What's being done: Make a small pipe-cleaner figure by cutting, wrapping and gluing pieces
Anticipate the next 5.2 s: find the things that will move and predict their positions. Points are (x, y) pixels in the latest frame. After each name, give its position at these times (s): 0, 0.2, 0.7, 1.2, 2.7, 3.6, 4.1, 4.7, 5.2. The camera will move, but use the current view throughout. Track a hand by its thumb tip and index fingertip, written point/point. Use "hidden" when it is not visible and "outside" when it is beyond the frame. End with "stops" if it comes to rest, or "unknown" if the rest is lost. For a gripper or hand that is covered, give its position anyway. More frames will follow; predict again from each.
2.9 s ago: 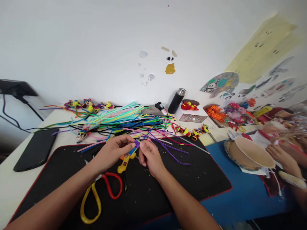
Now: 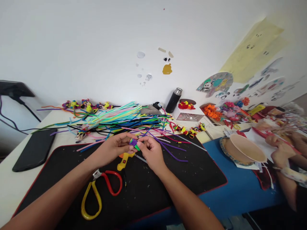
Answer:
purple and green pipe-cleaner figure: (134, 144) (134, 144) (134, 145) (132, 146) (134, 150) (122, 157) (126, 155) (112, 125) (114, 124)
yellow hot glue gun: (124, 159) (124, 159) (124, 159) (124, 159) (124, 159) (126, 160) (129, 159) (136, 125) (148, 125)
right hand: (138, 142)/(138, 142) (137, 142)/(138, 142) (138, 141)/(138, 143) (135, 144)/(138, 146) (137, 144)/(140, 147) (126, 153)/(124, 166) (129, 145)/(128, 161) (133, 128)/(131, 134) (145, 128)/(139, 130)

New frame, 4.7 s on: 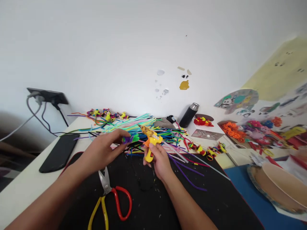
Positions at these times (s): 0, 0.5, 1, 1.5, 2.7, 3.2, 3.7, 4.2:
purple and green pipe-cleaner figure: (130, 139) (132, 137) (133, 138) (132, 136) (134, 133) (135, 134) stops
yellow hot glue gun: (152, 140) (165, 142) (162, 150) (159, 149) (159, 144) (157, 145) stops
left hand: (128, 143)/(129, 139) (126, 138)/(130, 136) (123, 139)/(131, 137) (122, 137)/(130, 137) (125, 134)/(133, 134) stops
right hand: (149, 143)/(145, 148) (161, 145)/(154, 145) (159, 152)/(150, 152) (158, 147)/(147, 151) (154, 146)/(153, 162) (151, 148)/(154, 165) stops

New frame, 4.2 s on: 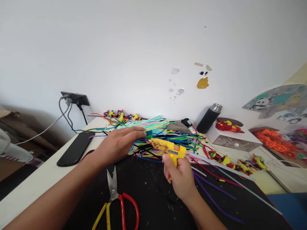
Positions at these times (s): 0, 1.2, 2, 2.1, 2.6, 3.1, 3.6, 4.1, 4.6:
left hand: (135, 136)/(145, 135) (134, 135)/(145, 136) (134, 136)/(146, 136) (134, 136)/(146, 136) (134, 135)/(145, 135) (136, 134)/(143, 134) (144, 140)/(142, 136) (146, 143)/(142, 138) (145, 144)/(142, 138)

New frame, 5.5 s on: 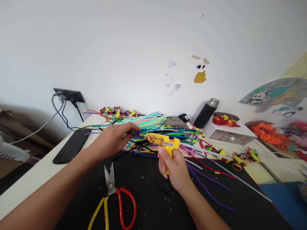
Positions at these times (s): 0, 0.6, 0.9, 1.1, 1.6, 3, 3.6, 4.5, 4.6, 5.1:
purple and green pipe-cleaner figure: (140, 132) (140, 131) (140, 132) (140, 132) (141, 132) (128, 116) (139, 130) (145, 138) (145, 139) (149, 149)
yellow hot glue gun: (165, 142) (166, 142) (165, 143) (164, 144) (165, 144) (157, 148) (144, 163) (139, 172) (140, 172) (142, 174)
left hand: (132, 133)/(138, 131) (132, 132)/(137, 130) (132, 132)/(138, 131) (132, 132)/(138, 131) (132, 132)/(138, 131) (132, 121)/(125, 115) (139, 134)/(137, 127) (142, 141)/(142, 138) (143, 141)/(142, 139) (148, 150)/(149, 148)
right hand: (160, 145)/(159, 161) (160, 145)/(158, 158) (158, 146)/(159, 164) (157, 148)/(162, 170) (157, 148)/(163, 171) (152, 147)/(152, 159) (138, 166)/(143, 176) (141, 166)/(147, 172) (145, 159)/(147, 166) (158, 147)/(157, 149)

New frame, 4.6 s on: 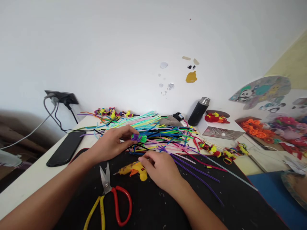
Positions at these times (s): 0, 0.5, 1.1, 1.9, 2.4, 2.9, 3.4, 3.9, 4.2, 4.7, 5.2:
purple and green pipe-cleaner figure: (139, 138) (143, 147) (144, 149) (146, 154) (146, 153) (148, 153) (147, 155) (147, 154) (148, 148) (147, 147) (145, 146)
left hand: (136, 140)/(136, 138) (142, 148)/(143, 146) (143, 151)/(144, 148) (146, 156)/(146, 154) (146, 154)/(147, 152) (140, 151)/(147, 150) (139, 150)/(146, 154) (140, 149)/(148, 153) (147, 155)/(149, 139) (153, 151)/(151, 144) (149, 148)/(147, 143)
right hand: (139, 157)/(142, 164) (151, 145)/(151, 147) (149, 148)/(148, 149) (149, 148)/(149, 152) (151, 146)/(151, 150) (150, 146)/(152, 150) (147, 149)/(149, 150) (149, 146)/(149, 153) (150, 144)/(153, 149) (150, 144)/(153, 149) (150, 144)/(150, 148)

